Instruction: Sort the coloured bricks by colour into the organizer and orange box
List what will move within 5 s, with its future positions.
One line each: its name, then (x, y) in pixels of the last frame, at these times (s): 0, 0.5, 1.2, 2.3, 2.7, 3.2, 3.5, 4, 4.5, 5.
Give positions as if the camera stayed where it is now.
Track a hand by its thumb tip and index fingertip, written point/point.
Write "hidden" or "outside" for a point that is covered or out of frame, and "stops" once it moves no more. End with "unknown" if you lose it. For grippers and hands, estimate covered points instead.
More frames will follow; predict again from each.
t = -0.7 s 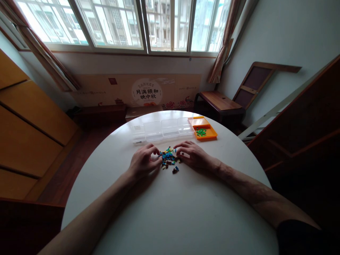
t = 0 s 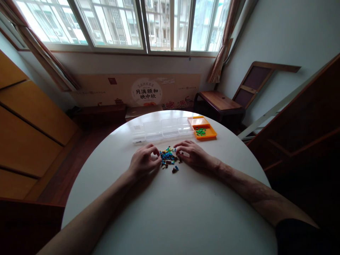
small green brick: (174, 150) (178, 149) (202, 131) hidden hidden hidden hidden hidden hidden hidden
small green brick: hidden hidden hidden (176, 152) (176, 153) (206, 131) hidden hidden hidden hidden
left hand: (159, 157)/(158, 157) (162, 156)/(160, 157) (160, 150)/(159, 151) (175, 154)/(174, 153) (175, 155)/(175, 154) (168, 153)/(167, 154) (168, 156)/(172, 152) (167, 156)/(170, 154) (170, 155)/(169, 153) (165, 157)/(166, 152)
right hand: (179, 155)/(177, 156) (180, 151)/(178, 152) (203, 131)/(200, 132) (179, 158)/(178, 155) (178, 157)/(178, 156) (206, 130)/(207, 131) (194, 141)/(192, 139) (190, 146)/(188, 146) (184, 158)/(181, 157) (179, 163)/(178, 164)

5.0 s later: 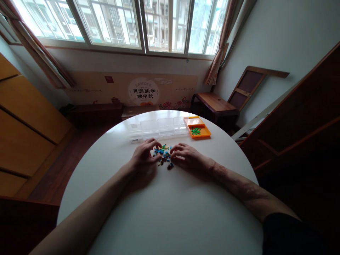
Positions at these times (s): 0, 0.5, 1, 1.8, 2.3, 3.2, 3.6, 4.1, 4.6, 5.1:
small green brick: (171, 156) (189, 133) (198, 130) hidden hidden hidden hidden hidden hidden hidden
small green brick: hidden hidden hidden hidden hidden hidden (175, 151) (197, 130) hidden hidden
small green brick: hidden hidden hidden hidden hidden hidden hidden hidden (160, 151) (171, 154)
left hand: (159, 154)/(161, 149) (157, 153)/(155, 154) (160, 155)/(158, 155) (160, 146)/(158, 148) (160, 150)/(160, 147) (157, 155)/(160, 155) (157, 157)/(160, 156) (159, 156)/(160, 156) (160, 151)/(160, 152) (171, 156)/(170, 157)
right hand: (172, 160)/(171, 161) (191, 132)/(190, 134) (198, 130)/(199, 129) (183, 143)/(181, 141) (178, 151)/(174, 147) (176, 153)/(173, 155) (176, 153)/(174, 155) (197, 128)/(199, 130) (190, 133)/(190, 134) (172, 157)/(173, 155)

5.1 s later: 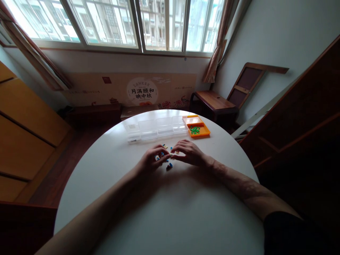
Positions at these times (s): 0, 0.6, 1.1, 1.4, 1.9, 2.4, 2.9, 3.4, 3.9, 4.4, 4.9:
small green brick: (171, 154) (196, 129) hidden hidden hidden hidden hidden hidden hidden hidden hidden
small green brick: hidden hidden hidden hidden (163, 149) (169, 153) (171, 154) (177, 147) (197, 129) hidden hidden
left hand: (170, 156)/(170, 157) (163, 154)/(165, 153) (166, 157)/(167, 155) (167, 155)/(167, 154) (165, 150)/(164, 151) (169, 154)/(169, 155) (170, 156)/(170, 157) (162, 149)/(161, 151) (156, 147)/(156, 148) (161, 152)/(163, 146) (158, 151)/(161, 150)
right hand: (171, 158)/(172, 155) (196, 128)/(197, 129) (191, 134)/(190, 133) (186, 138)/(184, 138) (180, 144)/(179, 145) (171, 158)/(171, 154) (172, 158)/(172, 157) (177, 148)/(177, 148) (196, 127)/(196, 129) (187, 138)/(185, 139) (186, 140)/(184, 141)

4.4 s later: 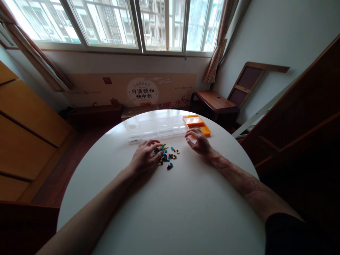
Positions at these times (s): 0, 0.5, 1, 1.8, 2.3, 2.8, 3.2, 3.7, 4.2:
small green brick: hidden hidden hidden (166, 154) (169, 158) (170, 158) (192, 132) hidden hidden
left hand: (162, 152)/(164, 146) (159, 151)/(162, 150) (157, 146)/(157, 148) (167, 155)/(165, 156) (168, 159)/(167, 159) (169, 161)/(168, 161) (157, 150)/(158, 150) (164, 156)/(163, 152) (161, 154)/(161, 153)
right hand: (187, 138)/(186, 138) (187, 140)/(185, 140) (186, 140)/(184, 141) (173, 157)/(172, 155) (171, 161)/(171, 160) (171, 161)/(171, 161) (192, 131)/(193, 131) (188, 135)/(190, 135) (180, 150)/(180, 152)

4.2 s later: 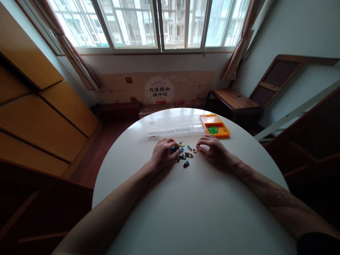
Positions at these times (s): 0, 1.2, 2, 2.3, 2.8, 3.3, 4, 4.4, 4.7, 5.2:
small green brick: hidden (193, 150) (195, 141) (216, 129) hidden hidden hidden hidden hidden hidden
small green brick: hidden hidden hidden hidden hidden (186, 151) (188, 153) (191, 149) (208, 132) hidden
left hand: (179, 150)/(179, 149) (178, 146)/(179, 147) (182, 150)/(182, 149) (178, 151)/(180, 149) (180, 148)/(179, 148) (187, 154)/(184, 153) (190, 158)/(186, 154) (190, 156)/(186, 150) (178, 146)/(178, 144) (181, 147)/(181, 147)
right hand: (198, 147)/(198, 150) (195, 153)/(195, 152) (197, 142)/(198, 142) (216, 128)/(217, 128) (203, 137)/(202, 136) (190, 154)/(190, 152) (190, 155)/(190, 154) (192, 151)/(192, 151) (207, 133)/(208, 134) (210, 133)/(210, 131)

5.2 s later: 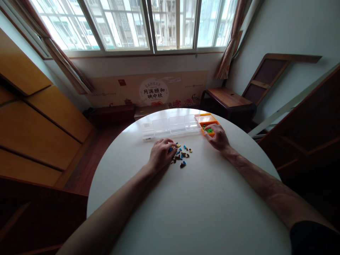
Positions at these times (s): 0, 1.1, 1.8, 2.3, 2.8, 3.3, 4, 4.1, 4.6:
small green brick: hidden hidden (183, 153) (196, 136) (212, 127) hidden hidden hidden hidden
left hand: (176, 148)/(177, 148) (175, 147)/(175, 148) (184, 155)/(181, 154) (178, 150)/(180, 148) (177, 149)/(179, 150) (178, 152)/(180, 152) (179, 149)/(178, 148) (181, 151)/(179, 150) (183, 153)/(181, 153)
right hand: (205, 132)/(205, 131) (200, 137)/(199, 137) (186, 156)/(184, 154) (197, 136)/(197, 137) (213, 126)/(212, 126) (207, 130)/(206, 130) (193, 145)/(191, 144) (188, 151)/(187, 149) (185, 154)/(184, 153)

